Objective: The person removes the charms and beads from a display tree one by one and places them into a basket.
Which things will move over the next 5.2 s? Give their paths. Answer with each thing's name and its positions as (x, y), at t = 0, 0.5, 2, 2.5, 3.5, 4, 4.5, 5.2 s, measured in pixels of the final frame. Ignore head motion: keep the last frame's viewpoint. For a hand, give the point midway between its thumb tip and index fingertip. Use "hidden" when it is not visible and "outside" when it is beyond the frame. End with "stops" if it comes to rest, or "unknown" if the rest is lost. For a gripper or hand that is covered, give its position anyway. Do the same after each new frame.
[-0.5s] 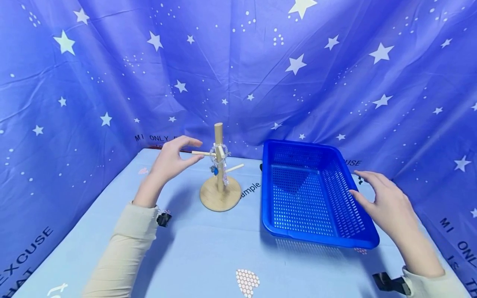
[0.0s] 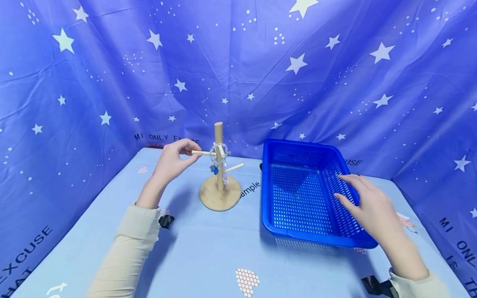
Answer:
right hand: (342, 186) (325, 182) (277, 170) (254, 164) (229, 155) stops

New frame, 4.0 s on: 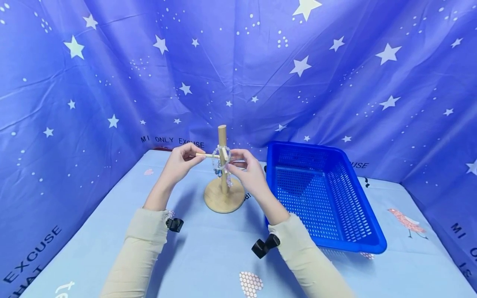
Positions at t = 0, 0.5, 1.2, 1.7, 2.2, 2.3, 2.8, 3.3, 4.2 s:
clear bead bracelet with white charm: (222, 156) (223, 157) (223, 158) (225, 161) (228, 162) (228, 163) (233, 164) (244, 160) (264, 153)
right hand: (231, 158) (230, 159) (232, 159) (234, 161) (238, 162) (239, 162) (244, 163) (255, 159) (275, 152)

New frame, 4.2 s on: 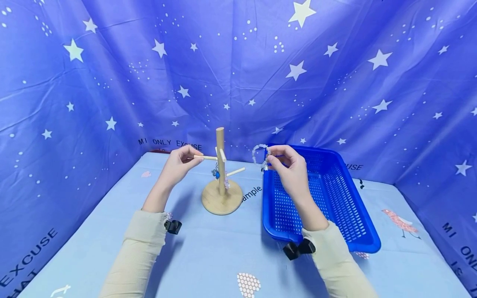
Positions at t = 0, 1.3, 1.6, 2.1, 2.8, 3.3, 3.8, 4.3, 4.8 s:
clear bead bracelet with white charm: (261, 155) (272, 150) (275, 149) (281, 152) (279, 167) (277, 176) (278, 179) stops
right hand: (272, 154) (282, 145) (285, 145) (290, 148) (288, 163) (285, 172) (286, 176) (288, 176) (290, 176)

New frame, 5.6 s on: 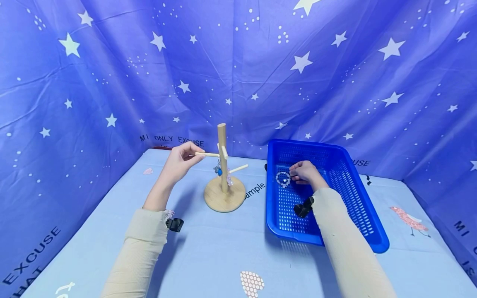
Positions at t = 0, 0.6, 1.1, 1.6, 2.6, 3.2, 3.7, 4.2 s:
right hand: (294, 171) (292, 168) (290, 163) (288, 160) (282, 158) (278, 159) (276, 160) (275, 162)

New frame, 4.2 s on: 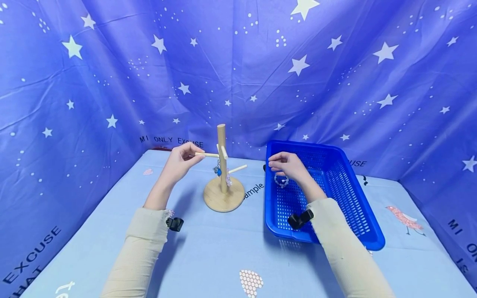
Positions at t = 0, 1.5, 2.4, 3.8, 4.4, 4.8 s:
right hand: (273, 162) (263, 162) (241, 160) (232, 171) (236, 170) (239, 170)

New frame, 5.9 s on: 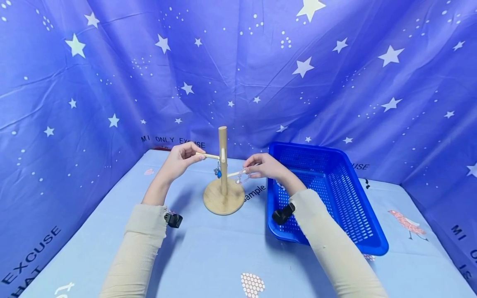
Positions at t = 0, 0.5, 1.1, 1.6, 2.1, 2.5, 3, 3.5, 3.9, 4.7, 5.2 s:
pale bead bracelet with pink charm: (241, 175) (245, 174) (249, 173) (252, 172) (255, 170) (260, 170) (266, 168) (272, 166) (276, 164) (297, 176) (300, 183)
right hand: (248, 170) (252, 168) (255, 168) (259, 167) (263, 165) (268, 164) (274, 162) (280, 160) (288, 157) (298, 166) (300, 177)

